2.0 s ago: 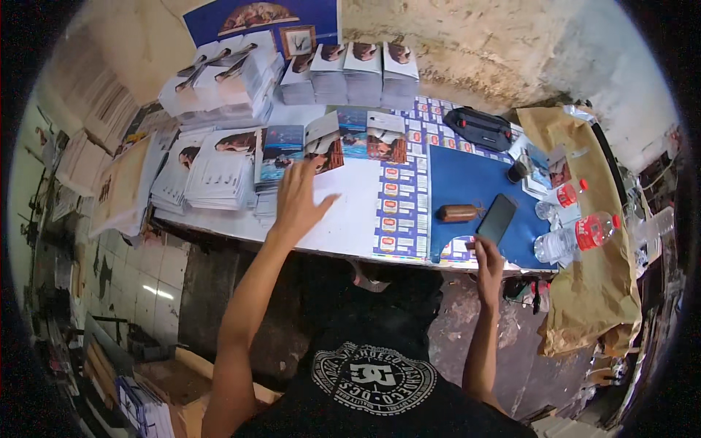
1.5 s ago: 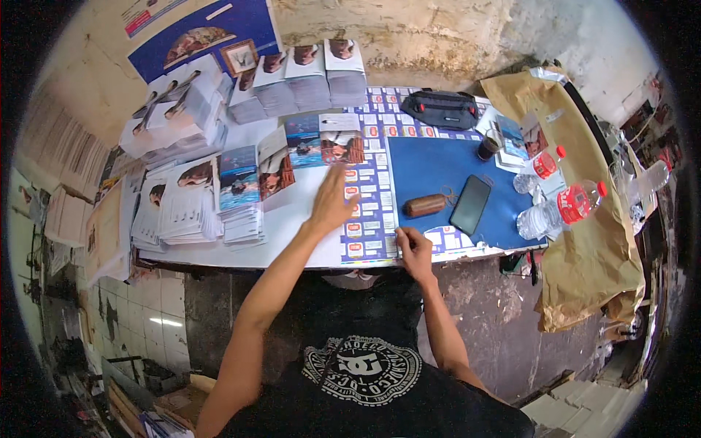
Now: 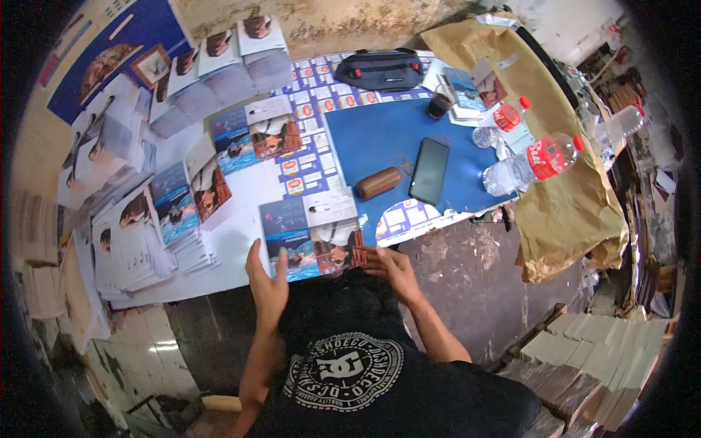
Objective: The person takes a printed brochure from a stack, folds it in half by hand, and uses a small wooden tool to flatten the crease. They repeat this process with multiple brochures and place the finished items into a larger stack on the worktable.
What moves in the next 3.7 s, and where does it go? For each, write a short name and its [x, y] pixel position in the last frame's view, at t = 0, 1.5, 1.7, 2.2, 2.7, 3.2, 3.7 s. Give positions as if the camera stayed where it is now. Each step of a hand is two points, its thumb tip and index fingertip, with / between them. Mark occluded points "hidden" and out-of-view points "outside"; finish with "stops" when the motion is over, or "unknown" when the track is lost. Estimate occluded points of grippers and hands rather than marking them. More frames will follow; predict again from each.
brown wooden creasing tool: [379, 183] [379, 183] [379, 183] [379, 183] [372, 184] [324, 227] [306, 183]
printed brochure: [312, 233] [301, 218] [300, 218] [300, 218] [305, 216] [303, 218] [309, 220]
right hand: [379, 246]/[365, 248] [311, 235]/[312, 204] [311, 235]/[311, 204] [312, 236]/[312, 206] [363, 189]/[380, 164] [322, 234]/[328, 204] [300, 191]/[304, 166]

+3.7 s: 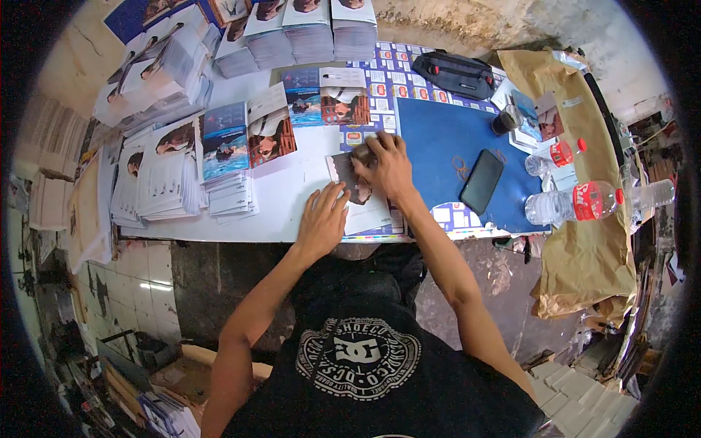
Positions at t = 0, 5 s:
brown wooden creasing tool: [368, 154] [429, 126]
right hand: [357, 161]/[367, 138] [421, 119]/[441, 104]

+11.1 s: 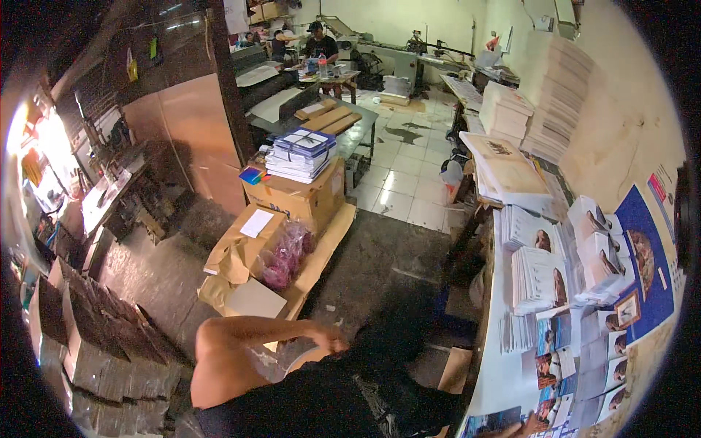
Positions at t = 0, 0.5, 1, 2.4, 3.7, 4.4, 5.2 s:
printed brochure: [493, 423] hidden hidden hidden [493, 430] [501, 428] [597, 308]
printed brochure: [554, 348] [554, 348] [554, 348] [554, 348] [554, 348] [554, 348] [528, 403]
left hand: [342, 354]/[349, 355] [308, 358]/[312, 362] [304, 354]/[308, 359] [314, 367]/[314, 366] [492, 420]/[498, 409] [496, 402]/[511, 385] [580, 296]/[584, 290]
right hand: [517, 436]/[527, 431] [517, 377]/[517, 380] [517, 392]/[517, 393] [509, 399]/[510, 398] [469, 429]/[487, 436] outside [467, 433]/outside

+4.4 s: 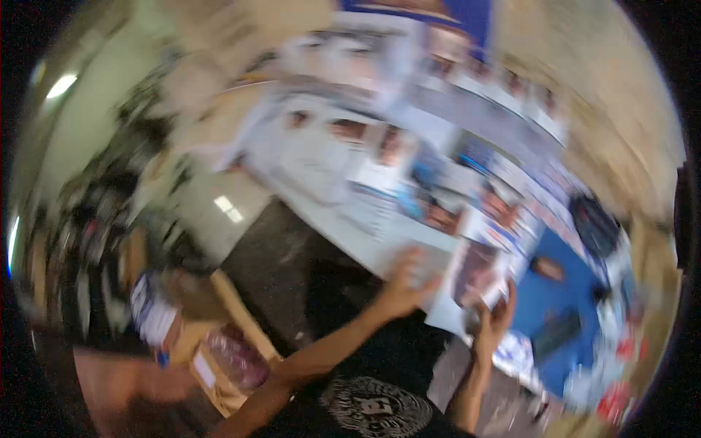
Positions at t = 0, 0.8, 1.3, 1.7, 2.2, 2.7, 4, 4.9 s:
brown wooden creasing tool: [547, 268] [547, 268] [547, 268] [547, 268] [547, 268] [547, 268] [545, 275] [451, 273]
printed brochure: [471, 283] [376, 126] [408, 162] stops
printed brochure: [432, 193] [485, 271] [480, 271] [474, 268] [446, 285] [444, 268] [444, 262] [443, 261]
left hand: [434, 279]/[423, 251] [346, 142]/[342, 130] [429, 179]/[406, 152] [422, 212]/[404, 180] [416, 284]/[398, 259] [407, 275]/[411, 254] [426, 294]/[432, 274] [424, 268]/[428, 249]
right hand: [478, 303]/[507, 277] [461, 302]/[490, 274] [451, 303]/[480, 286] [449, 301]/[478, 275] [458, 306]/[478, 288] [538, 267]/[511, 253] [528, 272]/[550, 260] [445, 267]/[458, 268]

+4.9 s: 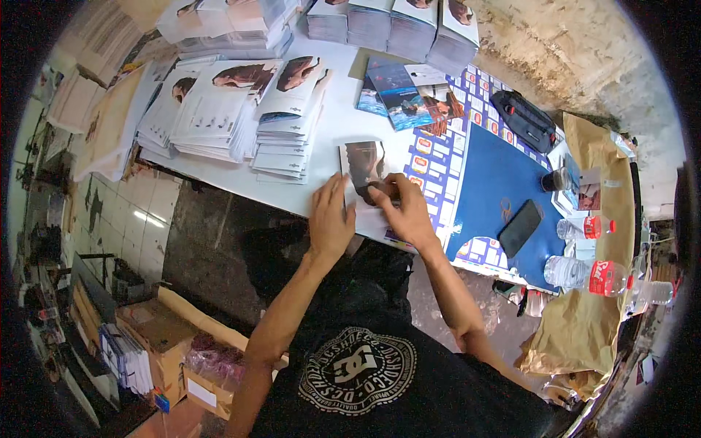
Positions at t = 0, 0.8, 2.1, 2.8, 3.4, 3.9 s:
brown wooden creasing tool: [383, 193] [380, 152] [499, 157] stops
printed brochure: [367, 184] [366, 187] [300, 88] [292, 93] stops
printed brochure: [418, 95] [418, 95] [418, 95] [371, 168] [379, 208] [380, 190]
left hand: [351, 199]/[346, 178] [354, 205]/[353, 191] [342, 99]/[328, 75] [343, 210]/[321, 194] [353, 241]/[347, 221] [341, 199]/[321, 183]
right hand: [373, 189]/[387, 185] [366, 159]/[376, 137] [490, 140]/[505, 143] [420, 177]/[439, 155] [419, 229]/[441, 205] [427, 187]/[418, 174]

